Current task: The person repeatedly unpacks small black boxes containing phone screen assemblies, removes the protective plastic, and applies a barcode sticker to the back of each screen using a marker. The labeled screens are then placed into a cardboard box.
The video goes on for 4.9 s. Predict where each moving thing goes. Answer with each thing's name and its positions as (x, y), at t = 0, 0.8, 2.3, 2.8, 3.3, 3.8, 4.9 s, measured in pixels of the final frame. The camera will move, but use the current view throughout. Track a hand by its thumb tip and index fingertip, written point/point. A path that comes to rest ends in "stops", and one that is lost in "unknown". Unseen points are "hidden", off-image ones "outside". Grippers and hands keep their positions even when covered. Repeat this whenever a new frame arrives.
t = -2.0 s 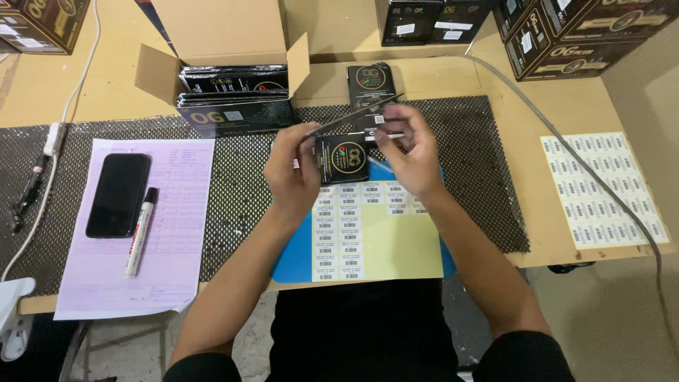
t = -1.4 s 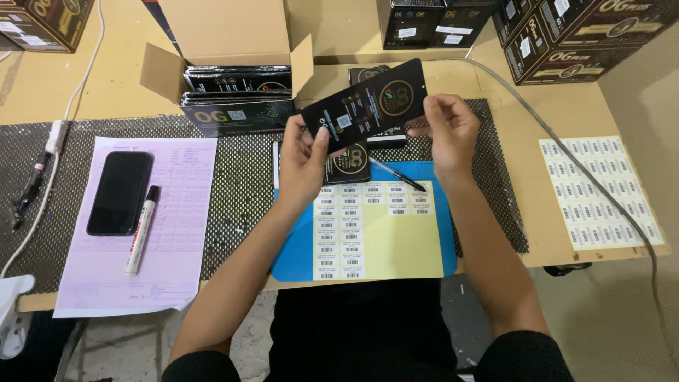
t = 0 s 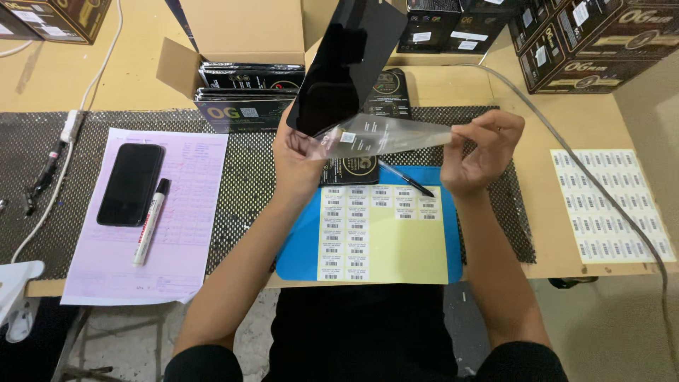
phone screen assembly with orange flex cable: (346, 64) (348, 61) (338, 59) (363, 108) (384, 157) (376, 149) (380, 90)
left hand: (339, 135)/(311, 98) (336, 137)/(313, 108) (330, 127)/(307, 103) (349, 137)/(347, 130) (343, 148)/(354, 145) (328, 122)/(343, 132) (352, 146)/(343, 109)
right hand: (450, 129)/(453, 125) (421, 162)/(423, 158) (417, 164)/(419, 160) (456, 113)/(450, 125) (447, 116)/(434, 116) (443, 127)/(441, 140) (461, 116)/(463, 114)

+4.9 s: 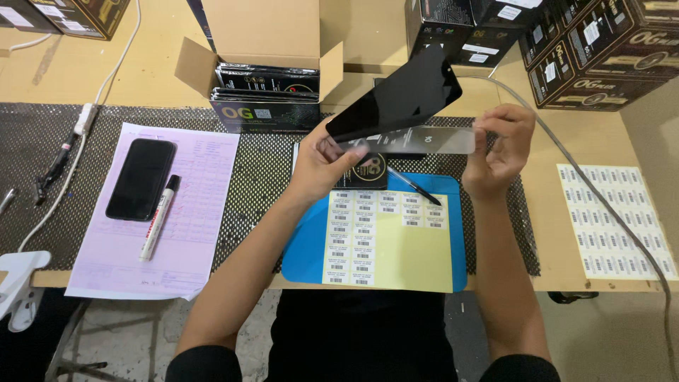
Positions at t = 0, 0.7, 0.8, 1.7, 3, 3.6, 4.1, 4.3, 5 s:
phone screen assembly with orange flex cable: (395, 98) (395, 117) (397, 118) (384, 109) (414, 158) (398, 146) (363, 121) stops
left hand: (365, 152)/(358, 115) (369, 157)/(364, 125) (370, 157)/(366, 126) (352, 140)/(354, 123) (374, 158)/(387, 163) (380, 165)/(387, 154) (367, 148)/(355, 133) stops
right hand: (475, 127)/(476, 125) (480, 119)/(478, 130) (480, 118)/(478, 130) (378, 176)/(365, 154) (450, 142)/(462, 142) (444, 125)/(430, 121) (417, 216)/(411, 212) (414, 224)/(408, 217) (409, 226)/(406, 219)

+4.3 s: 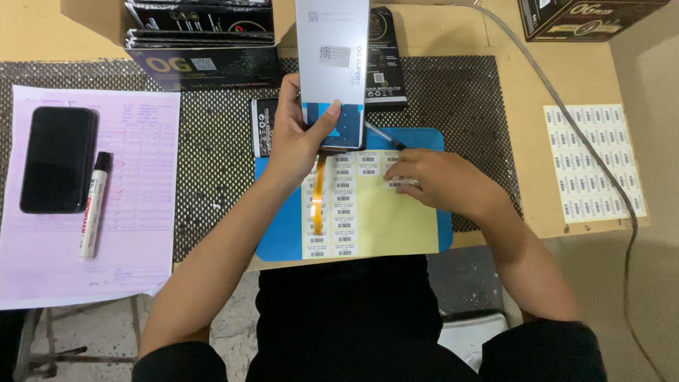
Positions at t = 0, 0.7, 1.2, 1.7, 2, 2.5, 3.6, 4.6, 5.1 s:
phone screen assembly with orange flex cable: (333, 70) (333, 73) (336, 74) (334, 72) (338, 75) (338, 75) (360, 87) (326, 100) (314, 93)
ballpoint pen with black grip: (386, 137) (386, 137) (386, 137) (386, 137) (386, 137) (386, 137) hidden (393, 144) (435, 107)
white barcode sticker: (393, 184) (393, 184) (393, 184) (394, 182) (395, 183) (411, 184) (356, 101) (334, 109) (323, 96)
left hand: (338, 104)/(322, 85) (336, 107)/(322, 87) (341, 108)/(325, 90) (338, 104)/(324, 86) (341, 107)/(327, 88) (341, 108)/(328, 87) (359, 127)/(348, 99) (314, 90)/(317, 63) (308, 93)/(291, 66)
right hand: (397, 186)/(391, 178) (392, 188)/(387, 179) (393, 191)/(390, 178) (396, 190)/(388, 180) (395, 190)/(389, 183) (413, 193)/(409, 186) (363, 102)/(372, 60) (390, 148)/(401, 136) (412, 130)/(415, 121)

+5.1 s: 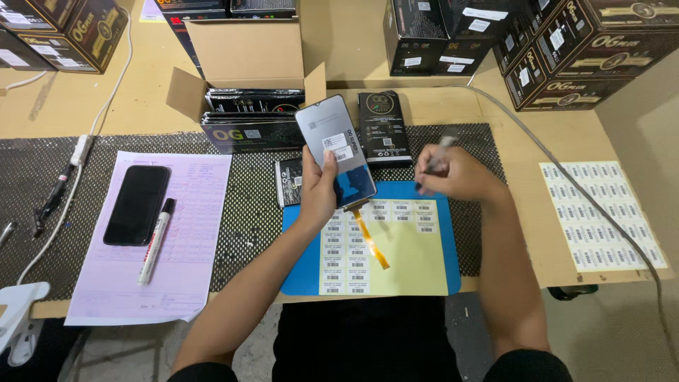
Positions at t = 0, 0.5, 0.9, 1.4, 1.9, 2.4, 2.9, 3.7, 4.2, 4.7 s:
phone screen assembly with orange flex cable: (336, 152) (359, 161) (360, 164) (358, 163) (358, 164) (355, 163) (354, 163) (342, 154) (393, 179) (424, 124)
black OG screen pouch: (293, 181) (293, 181) (293, 181) (293, 181) (293, 181) (293, 181) (293, 181) (293, 181) (293, 181) (330, 162)
ballpoint pen with black grip: (435, 162) (432, 190) (428, 192) (425, 193) (425, 194) (422, 194) (421, 197) (390, 188) (404, 194) (404, 194)
white barcode sticker: (343, 154) (365, 167) (367, 170) (366, 169) (365, 169) (363, 168) (362, 168) (348, 159) (393, 184) (426, 126)
left hand: (331, 152)/(319, 133) (359, 171)/(351, 151) (363, 181)/(358, 162) (360, 176)/(357, 162) (358, 177)/(355, 166) (358, 180)/(356, 169) (356, 174)/(355, 166) (332, 160)/(314, 143) (368, 175)/(371, 163) (349, 193)/(327, 130)
right hand: (417, 181)/(420, 174) (374, 172)/(392, 178) (385, 165)/(398, 185) (384, 161)/(398, 184) (390, 163)/(399, 186) (387, 162)/(396, 184) (386, 162)/(396, 187) (385, 196)/(393, 183) (415, 156)/(411, 125) (461, 116)/(472, 95)

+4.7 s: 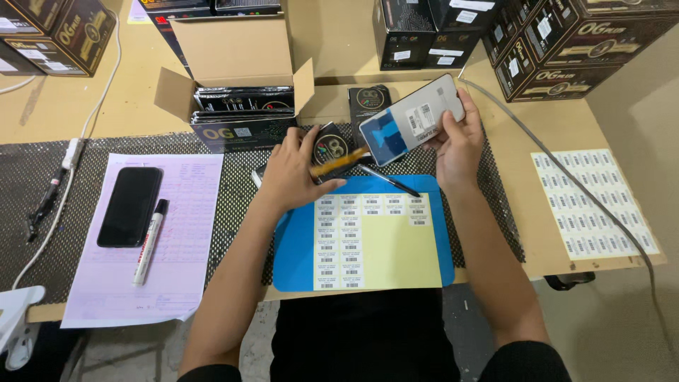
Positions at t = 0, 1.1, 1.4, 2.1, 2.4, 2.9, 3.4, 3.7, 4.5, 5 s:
black OG screen pouch: (313, 159) (322, 158) (329, 158) (244, 108) (241, 107) (240, 102) hidden hidden hidden hidden
black OG screen pouch: (371, 104) (371, 104) (371, 104) (371, 104) (371, 104) (370, 130) (393, 89) (328, 152) (346, 169) (323, 172)
left hand: (340, 190)/(316, 128) (360, 181)/(333, 120) (321, 146)/(325, 128) (248, 108)/(255, 100) (276, 112)/(262, 106) (269, 113)/(256, 83) (293, 104)/(268, 77) (379, 203)/(304, 107) (351, 192)/(369, 147) (342, 211)/(345, 144)
right hand: (449, 110)/(459, 89) (364, 162)/(364, 136) (369, 160)/(368, 131) (387, 143)/(398, 121) (384, 141)/(401, 134) (389, 142)/(402, 133) (412, 126)/(425, 104) (347, 192)/(358, 170) (372, 171)/(373, 173) (472, 98)/(453, 108)

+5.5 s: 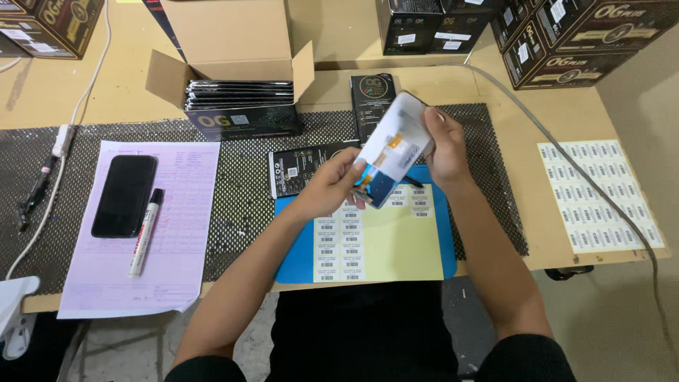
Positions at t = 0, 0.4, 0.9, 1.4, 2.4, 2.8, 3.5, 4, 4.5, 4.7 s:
phone screen assembly with orange flex cable: (393, 150) (361, 106) (378, 96) (379, 95) (412, 77) (442, 61) (407, 76) (390, 85) (403, 77) (425, 71)
left hand: (361, 165)/(375, 163) (349, 155)/(352, 130) (370, 172)/(376, 175) (362, 171)/(385, 182) (368, 170)/(375, 160) (380, 186)/(379, 159) (383, 188)/(385, 180) (377, 183)/(380, 174) (379, 193)/(385, 188) (382, 202)/(389, 197)
right hand: (429, 104)/(418, 138) (376, 160)/(370, 146) (392, 151)/(385, 139) (396, 150)/(390, 139) (413, 132)/(406, 124) (442, 109)/(435, 101) (412, 123)/(406, 115) (401, 132)/(397, 125) (411, 126)/(405, 118) (431, 115)/(422, 107)

